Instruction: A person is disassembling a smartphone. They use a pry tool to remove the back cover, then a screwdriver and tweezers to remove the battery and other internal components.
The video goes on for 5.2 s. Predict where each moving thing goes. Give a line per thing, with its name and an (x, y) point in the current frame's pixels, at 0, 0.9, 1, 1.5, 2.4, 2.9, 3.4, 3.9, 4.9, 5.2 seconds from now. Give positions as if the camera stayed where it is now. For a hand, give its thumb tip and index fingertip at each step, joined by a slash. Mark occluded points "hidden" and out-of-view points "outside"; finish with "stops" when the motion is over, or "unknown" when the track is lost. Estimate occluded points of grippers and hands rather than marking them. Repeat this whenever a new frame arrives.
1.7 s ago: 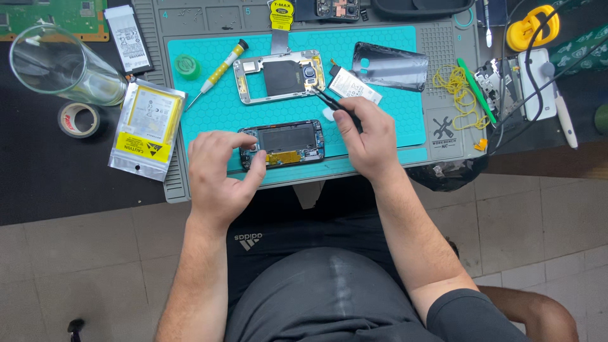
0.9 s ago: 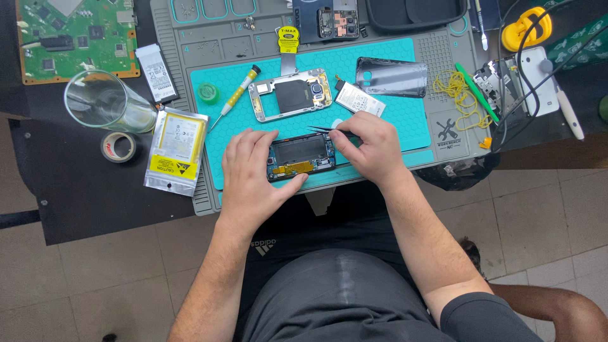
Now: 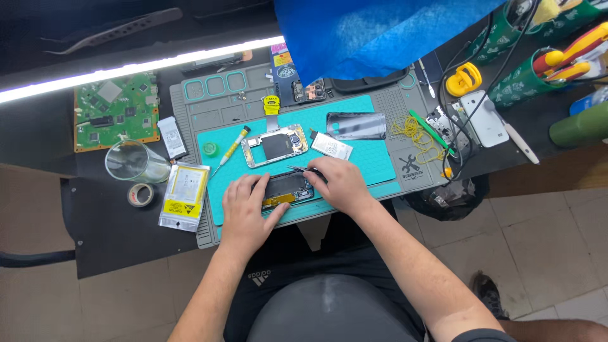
opened smartphone body with display: (282, 190) (281, 184) (281, 186) (280, 186) (285, 179) (284, 177) (286, 176) (287, 174) (298, 173) (306, 181)
black tweezers: (309, 171) (304, 164) (302, 167) (315, 175) (329, 166) (328, 170) (326, 171) (323, 169) (363, 159) (371, 167)
left hand: (286, 206)/(268, 177) (284, 200)/(266, 175) (283, 199)/(266, 175) (280, 197)/(270, 183) (273, 182)/(267, 172) (274, 184)/(271, 181) (272, 187)/(273, 187) (270, 184)/(271, 191) (299, 185)/(290, 174) (308, 194)/(303, 179)
right hand: (306, 172)/(308, 168) (312, 166)/(312, 171) (311, 167)/(311, 173) (302, 193)/(305, 174) (315, 172)/(318, 170) (316, 174)/(315, 170) (320, 176)/(319, 175) (310, 181)/(322, 178) (330, 166)/(356, 175) (338, 173)/(365, 182)

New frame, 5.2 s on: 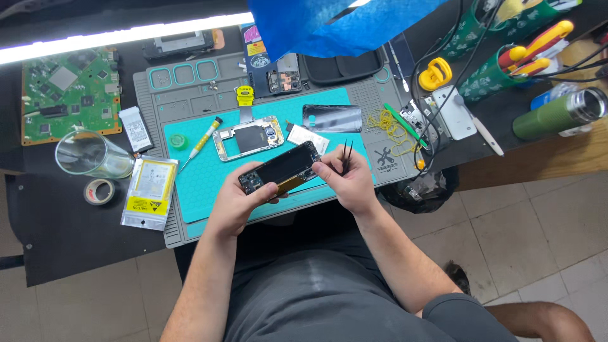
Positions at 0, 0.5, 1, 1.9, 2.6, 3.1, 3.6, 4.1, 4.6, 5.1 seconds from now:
opened smartphone body with display: (280, 172) (285, 200) (272, 202) (331, 215) (352, 247) (331, 243) (311, 221) (289, 208) (266, 202) (258, 203)
black tweezers: (346, 158) (327, 175) (299, 161) (313, 166) stops
black USB cable: (429, 128) (429, 128) (429, 128) (423, 146) (417, 178) (381, 176) (362, 156) (338, 136) (330, 138) (336, 186)
left hand: (282, 185)/(277, 170) (296, 205)/(296, 197) (286, 200)/(282, 191) (346, 215)/(341, 212) (366, 249)/(371, 228) (344, 233)/(342, 235) (319, 202)/(316, 207) (298, 184)/(297, 188) (277, 180)/(276, 177) (267, 188)/(267, 187)
right hand: (314, 164)/(340, 173) (301, 180)/(324, 186) (309, 166)/(304, 158) (423, 186)/(428, 197) (392, 209)/(384, 213) (414, 242)/(352, 202) (304, 264)/(308, 233) (307, 201)/(341, 206) (308, 169)/(308, 169) (286, 147)/(291, 146)

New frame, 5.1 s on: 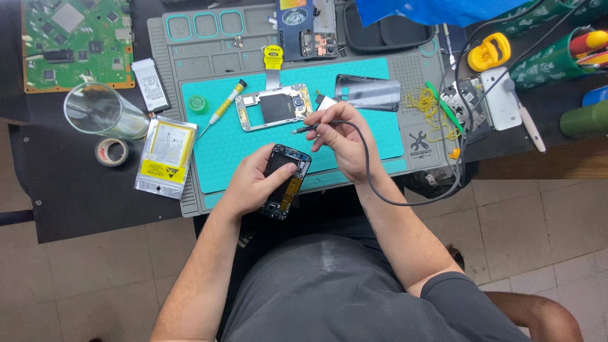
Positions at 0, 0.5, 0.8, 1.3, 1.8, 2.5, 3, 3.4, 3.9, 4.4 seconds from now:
opened smartphone body with display: (283, 181) (287, 185) (287, 184) (294, 187) (352, 213) (309, 248) (401, 196) (456, 148) (504, 88) (542, 80)
black USB cable: (369, 171) (380, 172) (379, 174) (418, 197) (414, 197) (388, 229) (452, 251) (420, 217) (423, 199) (428, 198)
left hand: (294, 167)/(294, 165) (291, 157)/(288, 176) (291, 156)/(287, 175) (297, 164)/(301, 177) (353, 197)/(354, 196) (307, 230)/(304, 224) (417, 162)/(393, 162) (513, 112)/(508, 34) (598, 43)/outside outside
right hand: (319, 123)/(324, 122) (323, 130)/(334, 121) (331, 126)/(336, 120) (386, 140)/(356, 138) (373, 177)/(337, 180) (490, 291)/(471, 260) (600, 67)/outside outside outside unknown

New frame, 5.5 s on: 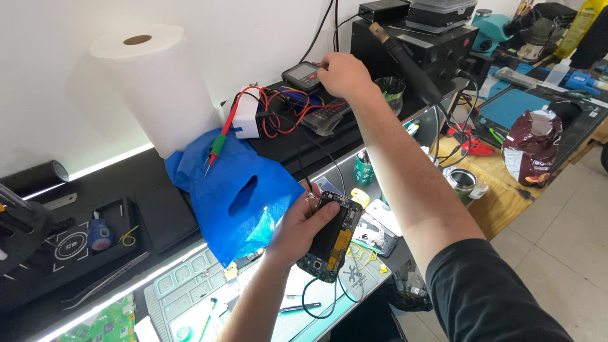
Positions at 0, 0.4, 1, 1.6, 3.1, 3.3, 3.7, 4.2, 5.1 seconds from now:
opened smartphone body with display: (330, 237) (329, 237) (323, 243) (311, 237) (316, 235) (316, 238) (317, 297) (324, 321) (210, 211)
black USB cable: (321, 315) (317, 313) (315, 308) (307, 304) (302, 300) (302, 301) (328, 231) (319, 236) (312, 246)
left hand: (334, 204)/(325, 200) (332, 205)/(325, 203) (324, 211)/(314, 218) (308, 205)/(313, 216) (317, 203)/(312, 208) (318, 207)/(314, 212) (316, 268)/(297, 260) (328, 314)/(304, 296) (222, 146)/(221, 155)
right hand: (322, 69)/(323, 71) (315, 110)/(289, 74) (299, 101)/(293, 92) (302, 102)/(294, 92) (316, 108)/(305, 104) (328, 118)/(316, 107) (341, 184)/(338, 186) (326, 295)/(323, 291) (271, 129)/(271, 133)

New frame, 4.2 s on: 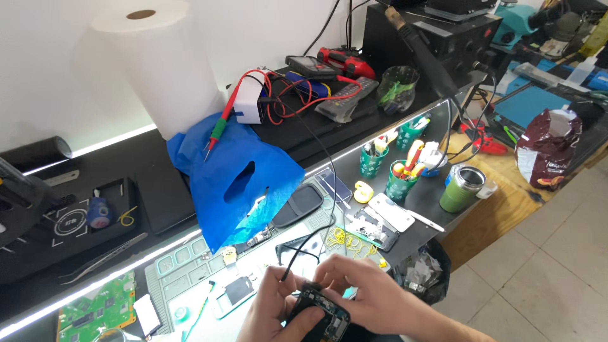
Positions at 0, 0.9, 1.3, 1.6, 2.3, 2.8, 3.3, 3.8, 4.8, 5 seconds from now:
opened smartphone body with display: (318, 316) (207, 201) (234, 131) (232, 128) (232, 130) (237, 134) (234, 118) (235, 124) (202, 315) outside
black USB cable: (318, 231) (311, 240) (301, 238) (297, 240) (301, 238) (305, 234) (301, 232) (303, 231) (208, 220) (263, 204)
left hand: (322, 309)/(300, 290) (222, 135)/(222, 144) (232, 81)/(227, 89) (232, 84)/(227, 93) (233, 83)/(230, 94) (242, 90)/(235, 99) (226, 72)/(222, 82) (232, 80)/(226, 89) (165, 254)/(156, 195) (203, 339)/(220, 323)
right hand: (322, 291)/(319, 286) (275, 119)/(276, 123) (280, 122)/(278, 116) (272, 128)/(273, 122) (273, 117)/(273, 119) (275, 116)/(275, 114) (277, 115)/(277, 115) (271, 116)/(276, 115) (316, 156)/(307, 160) (323, 325)/(326, 279)

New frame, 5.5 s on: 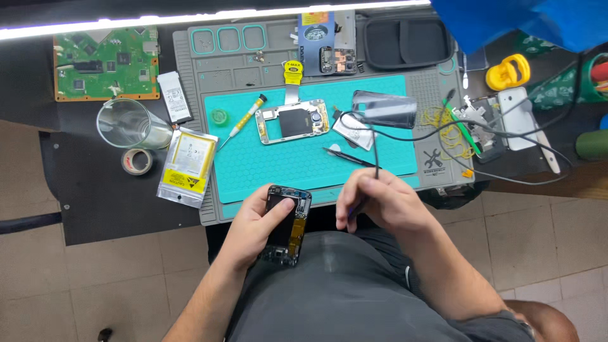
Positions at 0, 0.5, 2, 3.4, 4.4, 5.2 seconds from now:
opened smartphone body with display: (285, 226) (287, 169) (293, 165) stops
black USB cable: (374, 138) (379, 77) (382, 83) (363, 74) stops
left hand: (294, 201)/(296, 202) (296, 154)/(298, 154) (298, 152)/(302, 153) (299, 150)/(300, 152) (298, 145)/(301, 148) (296, 129)/(304, 138)
right hand: (363, 178)/(346, 201) (324, 143)/(329, 131) (306, 131)/(316, 118) (308, 131)/(313, 116) (307, 132)/(307, 119) (301, 169)/(302, 161)

